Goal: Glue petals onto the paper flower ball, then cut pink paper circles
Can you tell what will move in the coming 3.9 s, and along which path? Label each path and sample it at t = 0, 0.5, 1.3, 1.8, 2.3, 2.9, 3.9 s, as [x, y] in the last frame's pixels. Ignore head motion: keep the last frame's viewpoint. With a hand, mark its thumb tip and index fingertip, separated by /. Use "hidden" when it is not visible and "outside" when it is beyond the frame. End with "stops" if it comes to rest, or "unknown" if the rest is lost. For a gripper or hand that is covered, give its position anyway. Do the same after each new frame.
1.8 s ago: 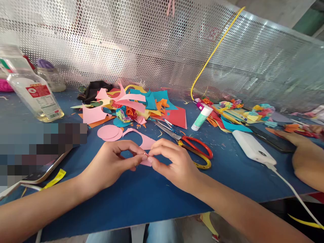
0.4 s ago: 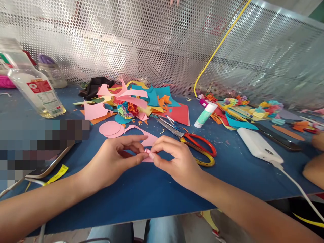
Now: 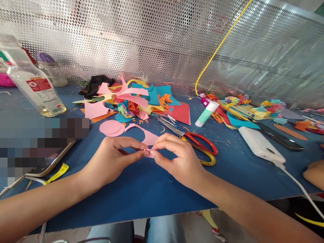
folded pink paper petal: [149, 153] [151, 156] [147, 155] [146, 163] [149, 151] [121, 126] [122, 133]
left hand: [150, 151]/[150, 152] [148, 158]/[153, 156] [148, 155]/[145, 157] [149, 164]/[141, 162] [145, 152]/[142, 150] [119, 118]/[121, 122] [106, 124]/[103, 129]
right hand: [154, 151]/[152, 155] [154, 152]/[151, 156] [152, 154]/[150, 159] [148, 161]/[148, 165] [154, 155]/[149, 147] [161, 139]/[154, 134] [147, 137]/[145, 134]

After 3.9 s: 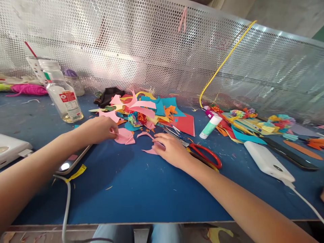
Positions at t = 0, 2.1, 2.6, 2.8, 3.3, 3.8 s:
pink paper circle: [122, 135] [152, 164] stops
right hand: [154, 145]/[152, 142] [157, 161]/[164, 166] [158, 161]/[165, 166] [158, 160]/[165, 165] [158, 177]/[155, 177] [172, 175]/[163, 174]

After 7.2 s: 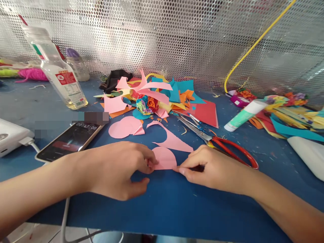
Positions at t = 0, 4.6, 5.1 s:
pink paper circle: [164, 159] [166, 169] [168, 179]
left hand: [146, 179]/[152, 179] [159, 184]/[165, 167] unknown
right hand: [181, 169]/[185, 182] [178, 164]/[173, 168] [183, 181]/[177, 180]

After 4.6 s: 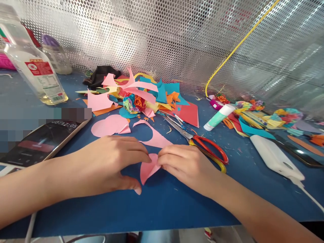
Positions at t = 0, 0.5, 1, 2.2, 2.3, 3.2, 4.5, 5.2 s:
pink paper circle: [149, 167] [151, 177] [158, 161] [155, 150] [154, 150] [152, 155] [153, 168] [150, 172]
right hand: [160, 162]/[156, 166] [165, 178]/[160, 178] [170, 158]/[158, 154] [159, 150]/[159, 149] [158, 153]/[162, 156] [162, 156]/[161, 160] [159, 159]/[161, 163] [158, 164]/[159, 175]

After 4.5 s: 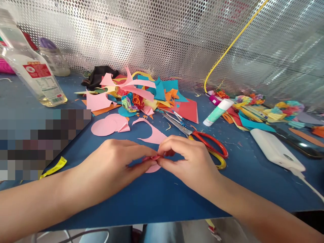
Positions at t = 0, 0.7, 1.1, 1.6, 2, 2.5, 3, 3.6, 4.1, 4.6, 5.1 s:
pink paper circle: [152, 163] [150, 167] [150, 149] [155, 151] [155, 155] [158, 154] [158, 156] [156, 144] [158, 148] [149, 151] [152, 149]
left hand: [153, 161]/[158, 158] [148, 160]/[152, 161] [152, 142]/[157, 145] [155, 145]/[160, 143] [155, 157]/[159, 152] [151, 151]/[160, 151] [147, 154]/[163, 155] [147, 146]/[155, 144] [152, 147]/[156, 139] [149, 143]/[153, 143] [149, 158]/[153, 152]
right hand: [158, 155]/[160, 158] [157, 159]/[158, 170] [163, 147]/[156, 143] [156, 156]/[152, 144] [157, 155]/[152, 154] [161, 151]/[156, 153] [160, 157]/[156, 154] [162, 149]/[152, 148] [159, 145]/[156, 144] [158, 149]/[154, 138] [154, 145]/[162, 143]

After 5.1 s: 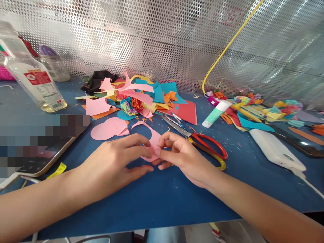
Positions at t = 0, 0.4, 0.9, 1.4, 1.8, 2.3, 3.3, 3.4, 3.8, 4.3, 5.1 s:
pink paper circle: [151, 153] [151, 152] [149, 172] [149, 165] [145, 171] [146, 173] [147, 172] [147, 173] [146, 174] [146, 174] [148, 167]
left hand: [148, 162]/[152, 156] [148, 161]/[149, 161] [149, 159]/[149, 158] [149, 155]/[152, 155] [143, 164]/[146, 167] [145, 165]/[144, 174] [147, 165]/[144, 168] [148, 165]/[145, 168] [149, 164]/[151, 169] [151, 163]/[149, 168] [154, 161]/[155, 161]
right hand: [153, 149]/[160, 147] [156, 154]/[153, 144] [151, 166]/[146, 152] [159, 159]/[158, 163] [151, 162]/[149, 165] [152, 163]/[149, 165] [156, 164]/[156, 165] [157, 164]/[158, 165] [157, 164]/[155, 165] [157, 160]/[155, 165] [157, 158]/[155, 159]

